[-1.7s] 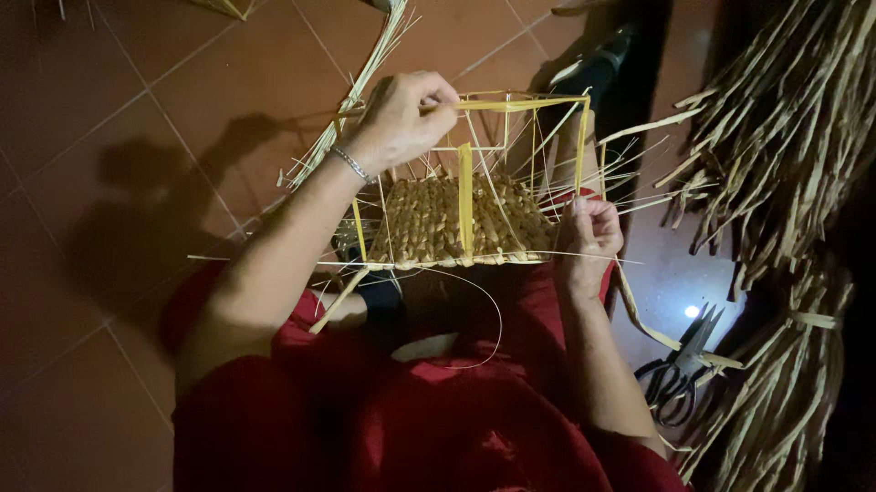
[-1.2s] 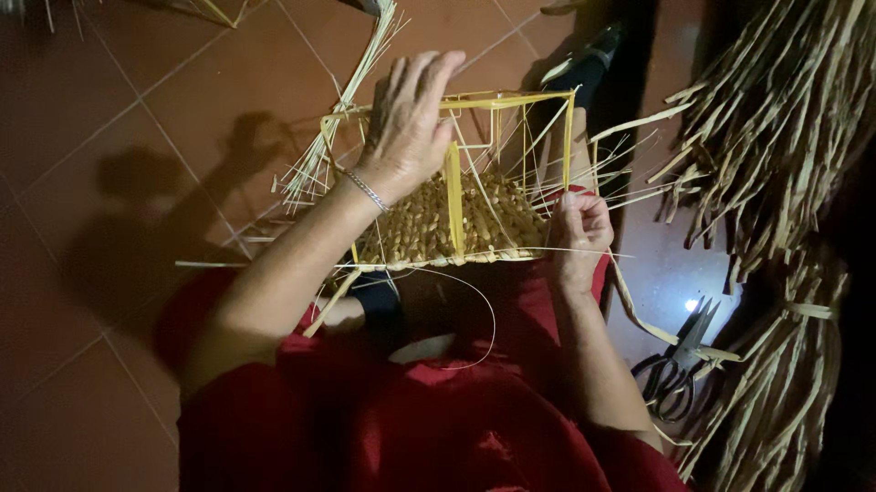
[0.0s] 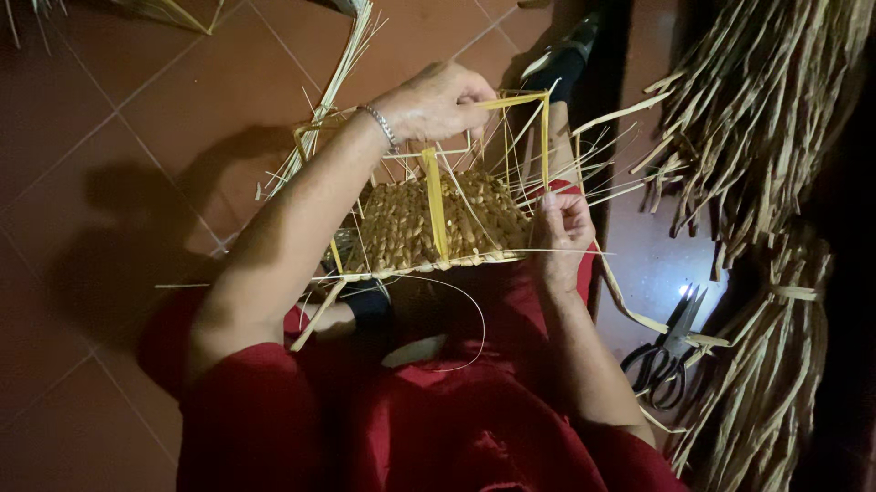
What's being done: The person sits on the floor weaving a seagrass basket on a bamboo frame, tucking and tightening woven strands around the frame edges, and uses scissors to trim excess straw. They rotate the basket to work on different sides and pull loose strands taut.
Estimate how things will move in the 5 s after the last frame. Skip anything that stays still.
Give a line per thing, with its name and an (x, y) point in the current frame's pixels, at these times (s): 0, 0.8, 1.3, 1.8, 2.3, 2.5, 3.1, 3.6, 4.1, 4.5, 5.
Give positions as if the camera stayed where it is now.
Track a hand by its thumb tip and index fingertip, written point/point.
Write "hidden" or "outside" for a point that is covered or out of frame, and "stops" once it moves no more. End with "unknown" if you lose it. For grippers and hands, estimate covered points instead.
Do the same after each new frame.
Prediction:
woven seagrass basket with yellow frame: (435, 198) (430, 200) (434, 200) (421, 195) (443, 180) (452, 172) (445, 160) (446, 150) (453, 160) stops
left hand: (479, 112)/(484, 119) (484, 98)/(488, 103) (526, 87)/(519, 100) (545, 149)/(530, 161) (432, 269)/(437, 270) (419, 319)/(422, 308) (339, 229)/(338, 217) (342, 178)/(323, 171) (379, 218)/(377, 221) (396, 225)/(403, 208) (413, 196)/(406, 205)
right hand: (551, 198)/(552, 208) (548, 200)/(548, 209) (546, 202)/(547, 212) (542, 200)/(541, 205) (555, 170)/(560, 171) (564, 159)/(569, 161) (579, 138)/(581, 142) (576, 134)/(579, 143) (574, 141)/(576, 145) stops

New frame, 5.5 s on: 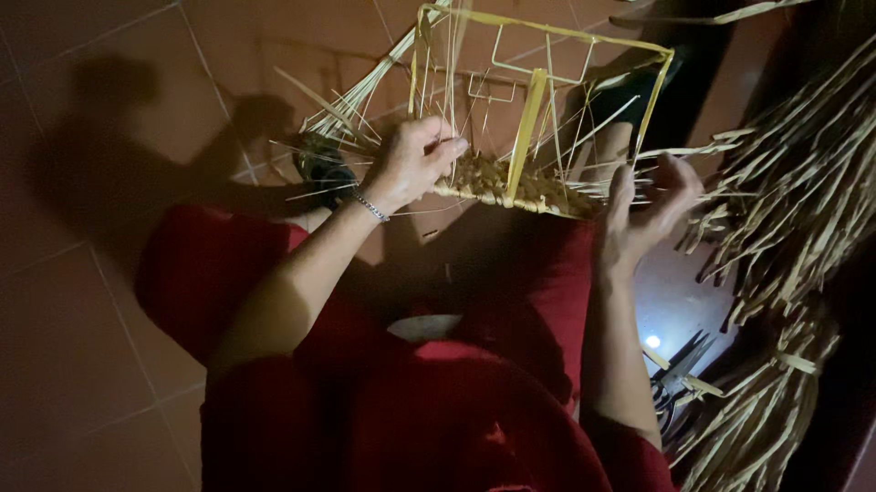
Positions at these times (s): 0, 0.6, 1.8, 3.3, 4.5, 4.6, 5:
woven seagrass basket with yellow frame: (523, 141) (518, 137) (503, 131) (505, 148) (507, 137) stops
left hand: (462, 142)/(451, 152) (464, 128)/(450, 141) (458, 188)/(434, 164) (466, 182)/(469, 181) (478, 169)/(482, 150) (480, 166)/(484, 148) (473, 144)/(471, 149)
right hand: (632, 168)/(660, 162) (453, 219)/(446, 203) (502, 153)/(510, 135) (574, 209)/(553, 222) (528, 136)/(525, 146) (529, 135)/(526, 144) (559, 177)/(564, 158)

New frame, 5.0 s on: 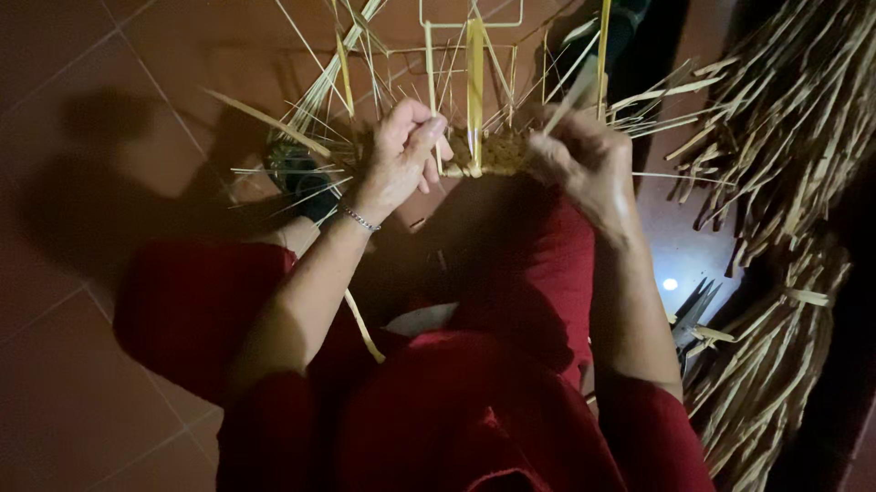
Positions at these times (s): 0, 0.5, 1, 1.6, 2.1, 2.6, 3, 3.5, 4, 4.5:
woven seagrass basket with yellow frame: (472, 109) (467, 108) (473, 108) (468, 111) (469, 100) (468, 100) (464, 99) (456, 95) (457, 73) (452, 85)
left hand: (439, 122)/(438, 127) (431, 117)/(425, 123) (425, 111)/(426, 116) (442, 120)/(443, 119) (454, 127)/(455, 101) (494, 156)/(506, 147) (520, 158)/(528, 140) (526, 146)/(519, 138) (523, 108)/(522, 92) (532, 125)/(535, 78)
right hand: (534, 142)/(537, 120) (522, 149)/(534, 157) (517, 136)/(517, 137) (496, 137)/(507, 139) (490, 112)/(492, 106) (576, 172)/(571, 176) (589, 161)/(596, 151) (553, 105)/(566, 106) (554, 90)/(569, 57) (557, 100)/(562, 89)

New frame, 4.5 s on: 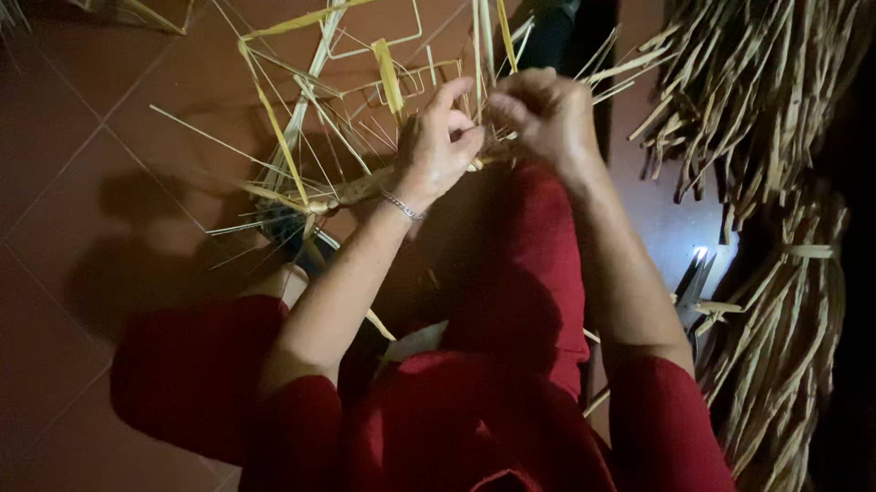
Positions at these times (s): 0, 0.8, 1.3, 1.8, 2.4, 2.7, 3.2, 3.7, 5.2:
woven seagrass basket with yellow frame: (393, 109) (382, 104) (380, 103) (407, 151) (438, 196) (458, 205) (463, 163) (541, 124) (460, 231)
left hand: (480, 131)/(472, 85) (470, 97)/(463, 100) (487, 93)/(477, 100) (516, 104)/(485, 77) (275, 260)/(286, 261) (387, 269)/(385, 287) (403, 228)/(404, 213) (513, 283)/(488, 232) (351, 239)/(353, 229)
right hand: (497, 102)/(499, 90) (567, 147)/(564, 146) (514, 136)/(532, 96) (490, 181)/(511, 163) (542, 206)/(556, 187) (566, 204)/(574, 194) (597, 180)/(596, 149) (757, 93)/(695, 43) (608, 253)/(607, 248)

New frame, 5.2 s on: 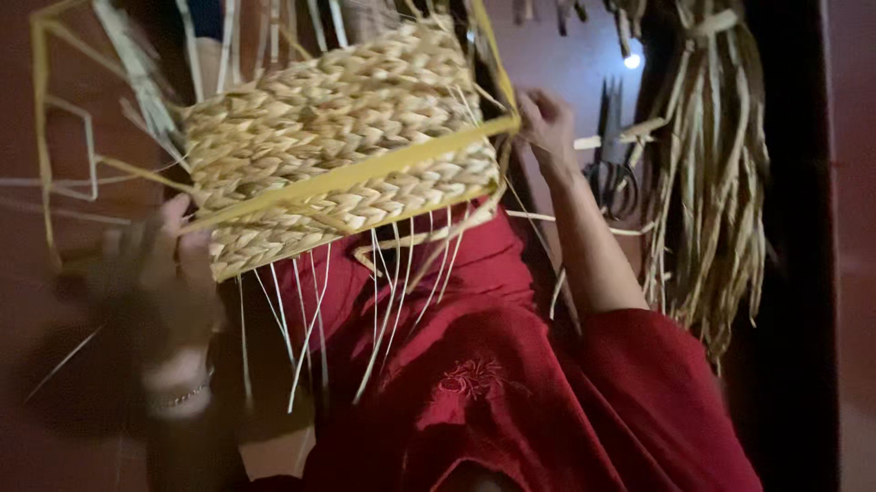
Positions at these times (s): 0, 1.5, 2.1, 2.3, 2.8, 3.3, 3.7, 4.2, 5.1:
woven seagrass basket with yellow frame: (335, 150) (337, 101) (326, 98) (329, 99) (332, 113) (326, 114) (329, 107) stops
black scissors: (609, 157) (448, 154) (386, 134) (398, 132) (390, 138) (386, 135) (390, 98) (368, 92) (366, 100)
left hand: (196, 226)/(194, 213) (358, 96)/(354, 91) (349, 90)/(342, 103) (362, 87)/(350, 101) (346, 107)/(338, 121) (291, 81)/(290, 90) (308, 69)/(301, 70) (336, 75)/(323, 83) (312, 69)/(310, 73)
right hand: (516, 94)/(514, 89) (480, 190)/(480, 136) (447, 159)/(418, 114) (449, 157)/(423, 115) (438, 161)/(408, 111) (445, 161)/(419, 118) (449, 134)/(421, 80) (432, 133)/(403, 74) (416, 133)/(391, 85)

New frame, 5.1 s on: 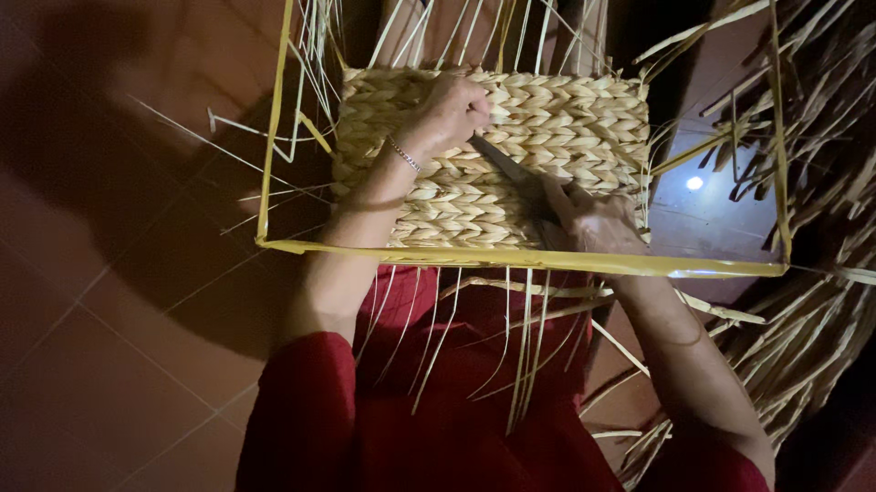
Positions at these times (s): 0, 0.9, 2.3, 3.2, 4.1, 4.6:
black scissors: (532, 190) (553, 177) (507, 149) (516, 136) (490, 131) (545, 145)
left hand: (491, 114)/(488, 118) (365, 59)/(359, 46) (423, 88)/(421, 92) (405, 64)/(416, 57) (417, 57)/(419, 57) (436, 40)/(439, 30)
right hand: (544, 227)/(549, 174) (558, 221)/(566, 162) (552, 167)/(518, 127) (525, 175)/(533, 114) (492, 154)/(497, 102) (542, 185)/(557, 130)

